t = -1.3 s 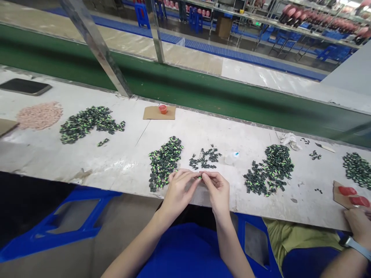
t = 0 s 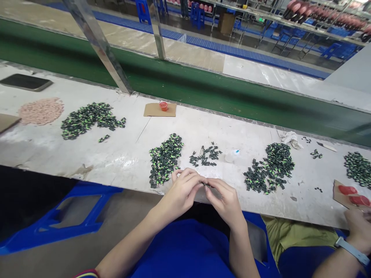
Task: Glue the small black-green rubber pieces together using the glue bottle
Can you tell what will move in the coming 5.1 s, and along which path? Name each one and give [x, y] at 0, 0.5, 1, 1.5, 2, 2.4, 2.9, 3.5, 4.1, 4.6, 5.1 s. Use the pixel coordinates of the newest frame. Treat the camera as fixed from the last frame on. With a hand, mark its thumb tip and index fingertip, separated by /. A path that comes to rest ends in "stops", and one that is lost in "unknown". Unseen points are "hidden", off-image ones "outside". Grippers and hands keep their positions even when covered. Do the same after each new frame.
white glue bottle with blue tip: [231, 156] [231, 156] [231, 156] [231, 156] [227, 167] [220, 180] [212, 176] [211, 176] [230, 168] [235, 157] [235, 157]
left hand: [197, 182]/[206, 184] [195, 180]/[203, 186] [198, 180]/[203, 168] [180, 155]/[183, 157] [190, 168]/[193, 169] [191, 174]/[194, 172] [191, 174]/[194, 171] [191, 173]/[193, 171] [190, 173]/[193, 171] [192, 174]/[194, 174] [194, 171]/[198, 171]
right hand: [206, 188]/[199, 182] [205, 187]/[204, 191] [214, 184]/[211, 182] [226, 159]/[237, 156] [221, 170]/[228, 171] [220, 175]/[226, 190] [212, 173]/[221, 189] [211, 173]/[220, 189] [231, 170]/[231, 173] [220, 163]/[219, 162] [220, 165]/[212, 163]

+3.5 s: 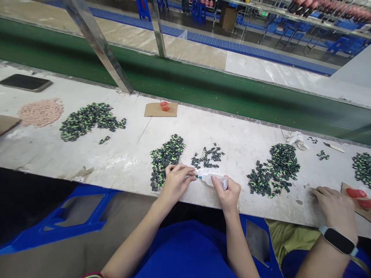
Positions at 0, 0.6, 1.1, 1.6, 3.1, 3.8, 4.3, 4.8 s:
white glue bottle with blue tip: [214, 181] [234, 172] [239, 161] [239, 161] [239, 161] [239, 161] [239, 161] [243, 162]
small black-green rubber piece: [196, 176] [195, 176] [195, 175] [200, 173] [209, 182] [211, 188] [261, 176] hidden
small black rubber piece: hidden hidden hidden [217, 164] [211, 183] [212, 188] [261, 176] hidden
left hand: [193, 176]/[195, 173] [192, 175]/[195, 174] [193, 176]/[196, 176] [196, 173]/[200, 174] [203, 180]/[210, 182] [203, 184]/[212, 187] [176, 170]/[181, 170] [187, 173]/[190, 176]
right hand: [214, 176]/[223, 193] [234, 173]/[234, 175] [223, 166]/[221, 164] [222, 168]/[214, 165] [210, 186]/[214, 171] [211, 189]/[215, 177] [258, 175]/[258, 173] [235, 163]/[240, 162]

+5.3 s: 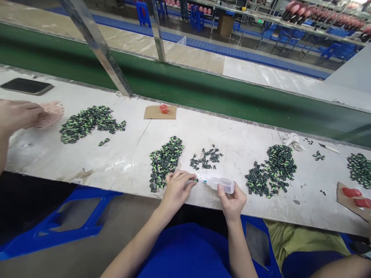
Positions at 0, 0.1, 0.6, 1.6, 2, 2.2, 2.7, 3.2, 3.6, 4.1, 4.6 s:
white glue bottle with blue tip: [221, 185] [218, 183] [215, 182] [240, 168] [236, 168] stops
small black-green rubber piece: [196, 180] [196, 180] [196, 180] [196, 180] [196, 179] [195, 176] [194, 174] [198, 169] [201, 167] [200, 175] [204, 203]
small black rubber piece: hidden hidden hidden hidden hidden hidden hidden [213, 165] [204, 167] [201, 175] [206, 204]
left hand: [193, 181]/[196, 180] [193, 181]/[196, 180] [194, 181]/[196, 180] [193, 181]/[196, 179] [193, 180]/[196, 180] [189, 177]/[195, 176] [189, 174]/[196, 174] [194, 170]/[200, 169] [195, 166]/[202, 167] [192, 173]/[201, 175] [194, 199]/[202, 204]
right hand: [218, 185]/[219, 188] [216, 184]/[218, 190] [214, 182]/[217, 192] [234, 172]/[243, 170] [218, 167]/[220, 167] [215, 166]/[213, 169] [214, 165]/[213, 163] [215, 164]/[213, 165] [205, 170]/[204, 169] [201, 179]/[199, 175] [204, 209]/[206, 212]

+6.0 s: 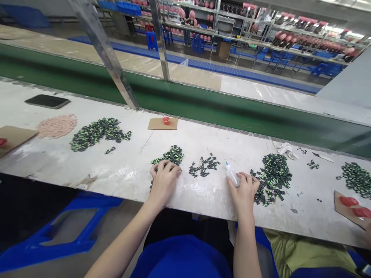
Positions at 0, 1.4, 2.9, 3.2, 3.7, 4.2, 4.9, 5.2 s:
white glue bottle with blue tip: [232, 175] [213, 180] [229, 162] [223, 166] stops
small black-green rubber piece: hidden [196, 180] [197, 182] [190, 181] [193, 178] [198, 181] [203, 182] [205, 183]
small black rubber piece: hidden hidden hidden hidden [205, 176] [200, 180] [204, 182] [206, 183]
left hand: [178, 171]/[182, 174] [193, 180]/[196, 180] [193, 181]/[196, 182] [185, 180]/[190, 181] [188, 180]/[193, 179] [192, 181]/[199, 181] [201, 184]/[205, 182] [202, 184]/[206, 184]
right hand: [228, 176]/[234, 175] [213, 184]/[216, 196] [222, 170]/[226, 168] [208, 174]/[204, 172] [207, 177]/[203, 176] [201, 181]/[198, 181] [205, 185]/[203, 186] [206, 187]/[208, 180]

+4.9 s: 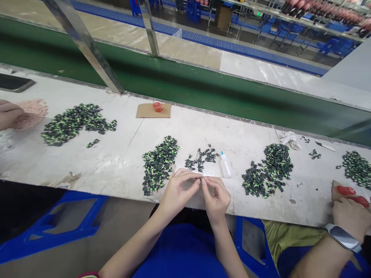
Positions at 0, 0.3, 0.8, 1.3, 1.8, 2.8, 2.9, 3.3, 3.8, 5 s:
white glue bottle with blue tip: [225, 165] [225, 165] [225, 165] [225, 165] [226, 166] [214, 182] [214, 181] [214, 181] [214, 182] [229, 170]
small black-green rubber piece: [202, 178] [204, 179] [204, 183] [251, 176] hidden hidden hidden hidden hidden hidden
small black rubber piece: [202, 178] [205, 179] [205, 183] [251, 176] hidden hidden hidden hidden hidden hidden
small black-green rubber piece: hidden hidden hidden hidden hidden [195, 176] [195, 176] [195, 176] [195, 177] [182, 175]
left hand: [199, 180]/[204, 178] [201, 180]/[205, 179] [195, 179]/[206, 182] [179, 169]/[186, 164] [170, 162]/[176, 164] [192, 177]/[195, 174] [191, 176]/[195, 174] [192, 176]/[194, 175] [191, 176]/[194, 175] [178, 177]/[182, 174]
right hand: [204, 182]/[202, 183] [205, 183]/[207, 176] [202, 184]/[207, 174] [248, 179]/[248, 176] [223, 165]/[228, 164] [211, 180]/[213, 189] [211, 180]/[213, 190] [212, 179]/[216, 193] [213, 179]/[215, 191] [196, 169]/[190, 167]

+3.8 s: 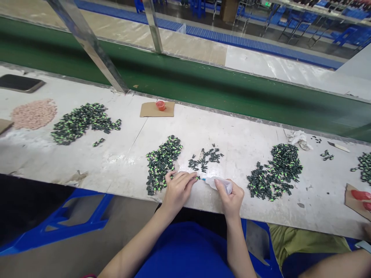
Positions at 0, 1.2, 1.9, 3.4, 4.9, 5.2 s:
white glue bottle with blue tip: [218, 185] [234, 171] [234, 171] [234, 171] [243, 182] [239, 180]
small black-green rubber piece: [198, 178] [185, 176] [198, 178] [212, 192] hidden hidden
small black rubber piece: hidden [196, 165] [201, 177] [213, 192] hidden hidden
left hand: [195, 177]/[198, 176] [181, 177]/[186, 175] [194, 180]/[200, 177] [205, 190]/[214, 184] [178, 167]/[179, 150] [185, 175]/[190, 167]
right hand: [217, 180]/[219, 193] [199, 170]/[193, 167] [202, 179]/[200, 177] [213, 191]/[213, 185] [248, 180]/[242, 180] [243, 180]/[238, 179]

